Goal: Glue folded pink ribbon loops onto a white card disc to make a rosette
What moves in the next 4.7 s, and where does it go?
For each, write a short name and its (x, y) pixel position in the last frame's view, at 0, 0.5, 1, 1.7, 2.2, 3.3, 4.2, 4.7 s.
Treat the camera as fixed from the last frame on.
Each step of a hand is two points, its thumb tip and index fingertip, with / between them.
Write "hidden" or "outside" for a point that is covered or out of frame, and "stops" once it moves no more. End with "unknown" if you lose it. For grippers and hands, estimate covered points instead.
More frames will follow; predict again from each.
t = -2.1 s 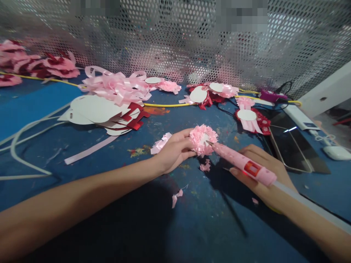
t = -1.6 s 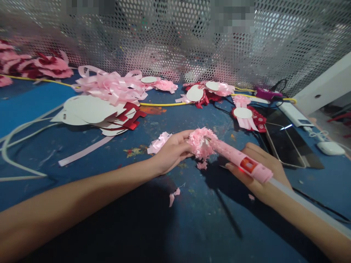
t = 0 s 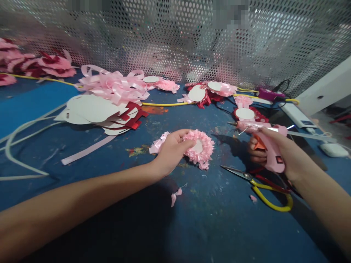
pink ribbon rosette on white disc: (199, 147) (196, 137) (197, 138) (205, 148) stops
small cluster of folded pink ribbon: (204, 166) (204, 166) (207, 156) (210, 149) hidden hidden hidden hidden
left hand: (197, 144)/(197, 140) (193, 142)/(194, 130) (196, 147)/(198, 129) (204, 156)/(209, 137) (201, 153)/(206, 133) (201, 153)/(206, 134) (200, 154)/(206, 133) (201, 154)/(207, 136)
right hand: (260, 128)/(253, 149) (242, 149)/(242, 148) (213, 152)/(210, 155) (216, 141)/(211, 143) (213, 146)/(213, 148) (212, 145)/(210, 147) (217, 143)/(215, 143) (216, 144)/(214, 146)

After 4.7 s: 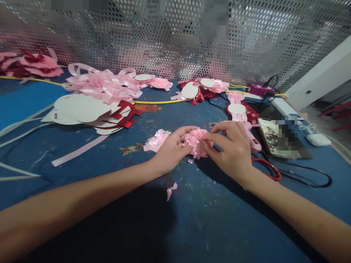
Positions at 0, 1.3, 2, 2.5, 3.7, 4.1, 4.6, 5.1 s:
pink ribbon rosette on white disc: (197, 143) (198, 143) (192, 133) (185, 125) (200, 145) stops
pink hot glue gun: (249, 134) (249, 134) (239, 129) (275, 118) (234, 167) (236, 167) (237, 166) (235, 164)
left hand: (194, 150)/(200, 132) (194, 149)/(199, 130) (184, 134)/(188, 125) (181, 127)/(185, 116) (200, 154)/(209, 135) (199, 153)/(207, 136) (200, 152)/(207, 136) (202, 151)/(206, 134)
right hand: (208, 139)/(206, 141) (209, 137)/(209, 139) (235, 134)/(252, 141) (254, 124)/(261, 121) (238, 162)/(234, 167) (238, 162)/(237, 169) (239, 161)/(241, 171) (234, 163)/(236, 168)

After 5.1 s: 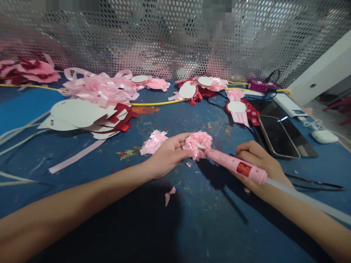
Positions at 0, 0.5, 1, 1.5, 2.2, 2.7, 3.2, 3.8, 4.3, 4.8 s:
pink ribbon rosette on white disc: (198, 145) (190, 135) (197, 146) (207, 195) (205, 194) (205, 191) stops
pink hot glue gun: (236, 165) (258, 141) (240, 131) stops
small folded pink ribbon piece: (247, 191) (247, 191) (247, 191) (243, 202) (209, 194) hidden hidden hidden hidden hidden
folded pink ribbon loop: (167, 198) (167, 198) (167, 198) (169, 198) (171, 198) (182, 204) hidden hidden hidden hidden
left hand: (200, 154)/(204, 136) (189, 144)/(191, 128) (190, 148)/(190, 132) (202, 216)/(205, 176) (169, 204)/(171, 199) (179, 201)/(181, 206) (200, 187)/(205, 193) (192, 171)/(199, 172) (199, 173)/(198, 176) (197, 190)/(196, 196)
right hand: (234, 165)/(236, 171) (240, 151)/(252, 159) (253, 180)/(253, 180) (249, 203)/(246, 206) (215, 194)/(216, 199) (222, 180)/(223, 185) (230, 181)/(232, 188) (237, 183)/(239, 186) (236, 182)/(239, 186) (236, 185)/(238, 188)

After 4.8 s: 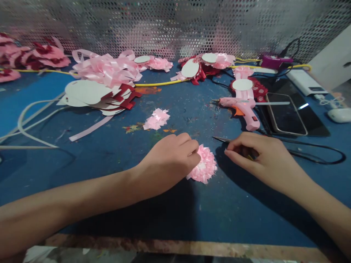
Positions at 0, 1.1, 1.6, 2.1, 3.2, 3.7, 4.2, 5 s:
pink hot glue gun: (241, 109) (286, 103) (272, 129) hidden (245, 190) (241, 110) (218, 105) (218, 105)
left hand: (190, 158)/(189, 163) (193, 173)/(194, 171) (191, 175)/(196, 175) (178, 188)/(191, 181) (179, 187)/(189, 173) (176, 193)/(191, 175) (177, 193)/(188, 179) (175, 191)/(191, 171)
right hand: (227, 154)/(229, 157) (258, 122)/(269, 128) (247, 138)/(252, 136) unknown

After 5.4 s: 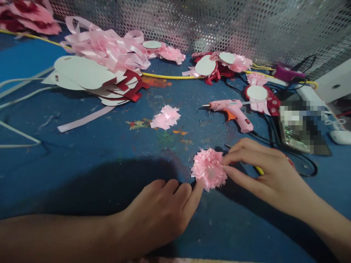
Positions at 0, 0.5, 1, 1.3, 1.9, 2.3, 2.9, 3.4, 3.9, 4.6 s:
left hand: (186, 200)/(203, 182) (195, 170)/(198, 173) (194, 173)/(197, 175) (193, 174)/(198, 176) (191, 180)/(187, 170) (191, 179)/(194, 176) (197, 179)/(199, 180) (194, 178)/(195, 179) (172, 125)/(164, 130) (173, 128)/(170, 133)
right hand: (225, 170)/(221, 170) (227, 171)/(223, 168) (226, 171)/(222, 168) (227, 171)/(223, 168) (212, 186)/(206, 182) (253, 170)/(254, 171) (238, 161)/(238, 161) (240, 160)/(240, 161) (242, 158)/(243, 160) (272, 133)/(245, 147)

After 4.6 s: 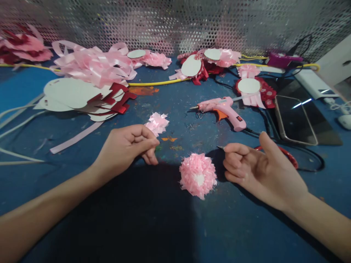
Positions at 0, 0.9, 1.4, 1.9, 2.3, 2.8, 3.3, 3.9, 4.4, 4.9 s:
left hand: (158, 138)/(154, 145) (211, 158)/(210, 159) (213, 168)/(206, 169) (215, 166)/(208, 168) (210, 138)/(199, 148) (227, 175)/(218, 181) (234, 195)/(222, 190) (229, 234)/(219, 231) (228, 214)/(222, 221) (227, 237)/(219, 236)
right hand: (260, 133)/(231, 152) (276, 151)/(204, 162) (289, 179)/(208, 168) (293, 165)/(216, 167) (281, 148)/(214, 160) (229, 175)/(233, 186) (224, 183)/(226, 192) (239, 218)/(226, 213) (241, 206)/(228, 203) (230, 221)/(229, 218)

